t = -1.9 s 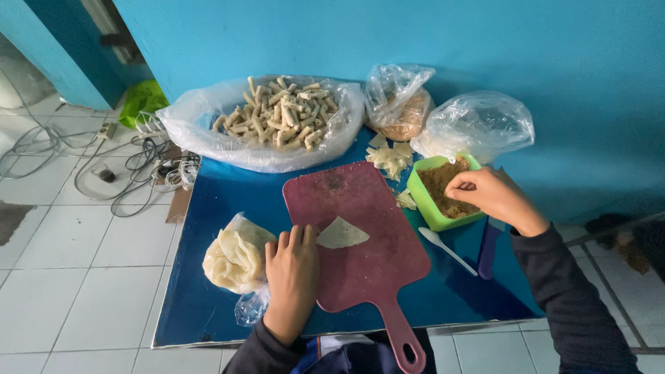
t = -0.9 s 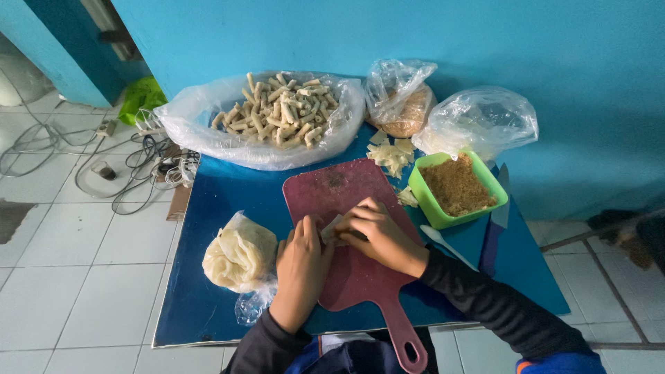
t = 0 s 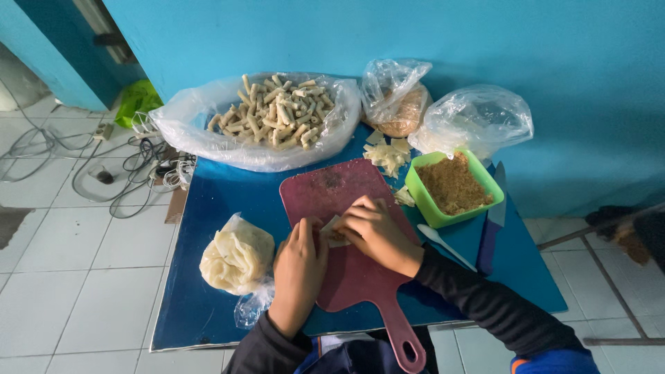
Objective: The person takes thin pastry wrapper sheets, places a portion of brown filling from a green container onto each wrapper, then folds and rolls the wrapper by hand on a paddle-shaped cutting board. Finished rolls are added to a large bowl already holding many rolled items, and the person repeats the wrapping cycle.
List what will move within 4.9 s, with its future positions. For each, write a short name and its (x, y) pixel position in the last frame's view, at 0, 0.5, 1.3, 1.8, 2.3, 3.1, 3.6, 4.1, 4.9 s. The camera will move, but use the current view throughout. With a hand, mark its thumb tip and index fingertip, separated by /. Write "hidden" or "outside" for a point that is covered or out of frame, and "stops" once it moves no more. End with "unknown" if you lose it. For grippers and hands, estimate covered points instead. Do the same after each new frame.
left hand: (322, 234)/(317, 227) (328, 232)/(322, 224) (339, 236)/(331, 226) (330, 236)/(326, 229) (333, 249)/(333, 239) (333, 232)/(330, 224) (334, 242)/(333, 232) (330, 233)/(331, 224) (324, 233)/(331, 219)
right hand: (341, 233)/(338, 228) (345, 229)/(349, 224) (350, 231)/(352, 218) (348, 235)/(343, 228) (350, 239)/(342, 233) (343, 232)/(343, 224) (347, 240)/(348, 230) (345, 230)/(344, 221) (345, 226)/(339, 216)

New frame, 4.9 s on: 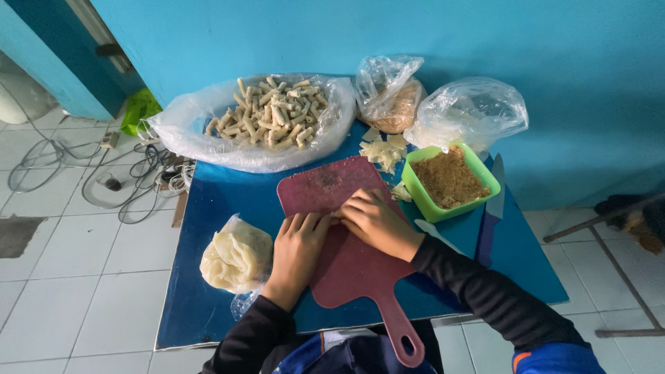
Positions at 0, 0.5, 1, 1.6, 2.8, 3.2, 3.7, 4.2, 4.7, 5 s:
left hand: (322, 231)/(328, 217) (320, 229)/(327, 210) (315, 227)/(327, 201) (315, 222)/(323, 204) (314, 224)/(313, 197) (318, 229)/(321, 204) (320, 230)/(330, 201) (323, 232)/(333, 203) stops
right hand: (343, 223)/(337, 214) (343, 216)/(335, 208) (351, 216)/(340, 209) (353, 210)/(338, 200) (333, 159)/(344, 157) (447, 113)/(439, 108) (424, 131)/(436, 123) (437, 122)/(443, 112) (440, 117)/(447, 111) (436, 131)/(441, 107)

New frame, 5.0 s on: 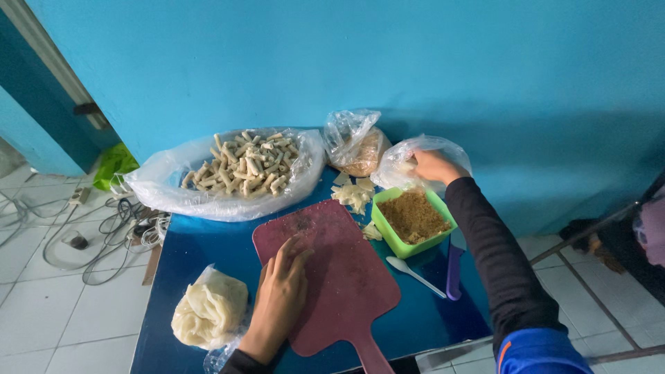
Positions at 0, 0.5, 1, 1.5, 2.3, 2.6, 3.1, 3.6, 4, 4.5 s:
stack of triangular pastry wrappers: (408, 166) (411, 154) (410, 155) (415, 158) (306, 249) (292, 252) (285, 242) (284, 239) (255, 237) (230, 240)
thin triangular pastry wrapper: hidden hidden hidden hidden hidden hidden (310, 252) (307, 258) (329, 225) (293, 199)
left hand: (300, 277)/(309, 249) (300, 275)/(308, 248) (299, 275)/(308, 250) (300, 275)/(307, 250) (283, 248)/(328, 255) (284, 251)/(304, 244) (277, 246)/(294, 235) (282, 251)/(290, 234) (257, 247)/(264, 226) (232, 249)/(231, 228)
right hand: (400, 172)/(403, 152) (411, 151)/(403, 137) (412, 156)/(408, 137) (419, 156)/(407, 141) (323, 257)/(302, 227) (311, 273)/(309, 253) (315, 248)/(319, 238) (317, 245)/(313, 245) (342, 217)/(334, 212) (300, 207)/(296, 202)

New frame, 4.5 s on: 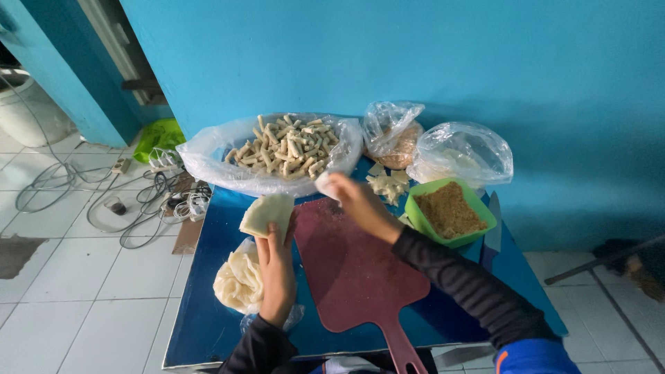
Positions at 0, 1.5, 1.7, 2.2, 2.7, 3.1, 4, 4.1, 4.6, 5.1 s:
stack of triangular pastry wrappers: (268, 216) (282, 218) (273, 219) (273, 218) (302, 220) (307, 224) (316, 228) (316, 228) (318, 232) (312, 234)
thin triangular pastry wrapper: (327, 185) (321, 223) (309, 224) (307, 224) hidden hidden hidden hidden (316, 217) (316, 217)
left hand: (271, 225)/(270, 205) (282, 231)/(286, 210) (274, 229)/(275, 209) (275, 229)/(275, 210) (322, 229)/(322, 218) (305, 232)/(320, 217) (314, 237)/(331, 228) (314, 236)/(332, 227) (321, 241)/(326, 234) (324, 235)/(317, 237)
right hand: (334, 192)/(330, 188) (344, 205)/(332, 199) (323, 248)/(312, 225) (313, 255)/(312, 219) (334, 215)/(331, 206) (329, 236)/(325, 226) (331, 229)/(331, 227) (332, 227)/(332, 225) stops

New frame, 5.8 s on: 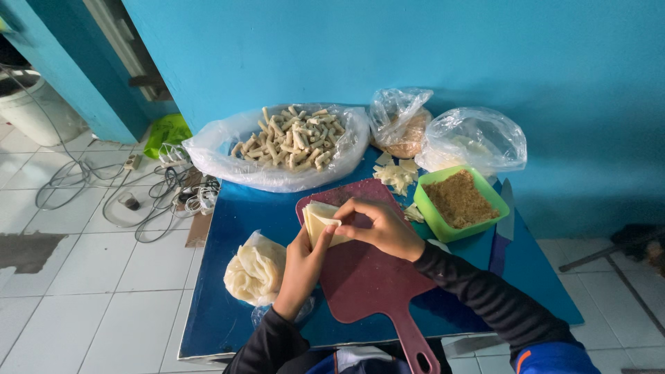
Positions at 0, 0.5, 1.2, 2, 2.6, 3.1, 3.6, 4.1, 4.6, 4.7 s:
stack of triangular pastry wrappers: (321, 224) (316, 228) (329, 277) (335, 267) (330, 262) (324, 265) (309, 256) (304, 257) (309, 258) (313, 260)
thin triangular pastry wrapper: (329, 222) (352, 202) (360, 245) (359, 239) (355, 231) (341, 240) (334, 254) (327, 254) (338, 232) (339, 218)
left hand: (331, 228)/(331, 224) (305, 228)/(310, 215) (350, 241)/(353, 228) (366, 269)/(349, 246) (348, 252)/(349, 241) (327, 230)/(329, 226) (289, 220)/(319, 226) (278, 222)/(307, 218) (294, 220)/(303, 223) (305, 224)/(308, 225)
right hand: (340, 233)/(337, 221) (374, 185)/(366, 185) (361, 217)/(366, 224) (358, 212)/(361, 218) (356, 210)/(356, 216) (340, 222)/(337, 216) (353, 257)/(340, 246) (345, 265)/(340, 255) (344, 227)/(346, 219) (344, 221)/(346, 215)

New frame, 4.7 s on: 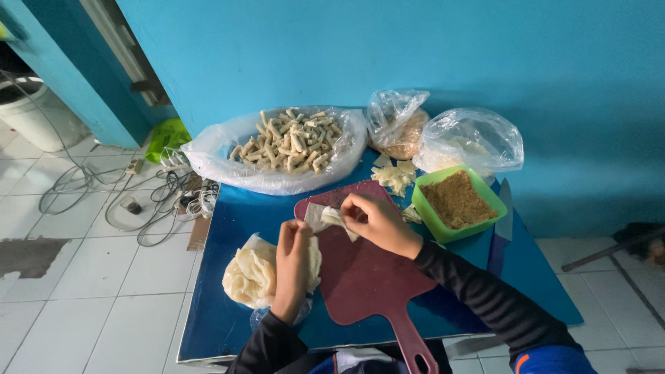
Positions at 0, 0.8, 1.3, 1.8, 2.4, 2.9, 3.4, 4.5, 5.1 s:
stack of triangular pastry wrappers: (312, 262) (322, 264) (314, 264) (293, 252) (292, 252) (292, 253) (293, 253) (292, 253) (299, 252)
thin triangular pastry wrapper: (337, 220) (331, 225) (334, 215) (351, 215) (314, 218) (317, 223) stops
thin pastry wrapper piece: hidden hidden (308, 221) (271, 217) (270, 218) (272, 218) (273, 219) (272, 219) (282, 215)
left hand: (303, 226)/(306, 227) (326, 235)/(324, 231) (315, 229)/(312, 233) (270, 223)/(277, 221) (264, 223)/(271, 220) (267, 223)/(272, 220) (268, 223)/(272, 215) (268, 225)/(271, 216) (281, 223)/(288, 228)
right hand: (342, 223)/(344, 217) (344, 211)/(339, 216) (362, 195)/(359, 192) (358, 200)/(352, 195) (331, 220)/(322, 219) (340, 216)/(337, 222) (332, 215)/(333, 212) (324, 221)/(327, 218) (336, 218)/(342, 212)

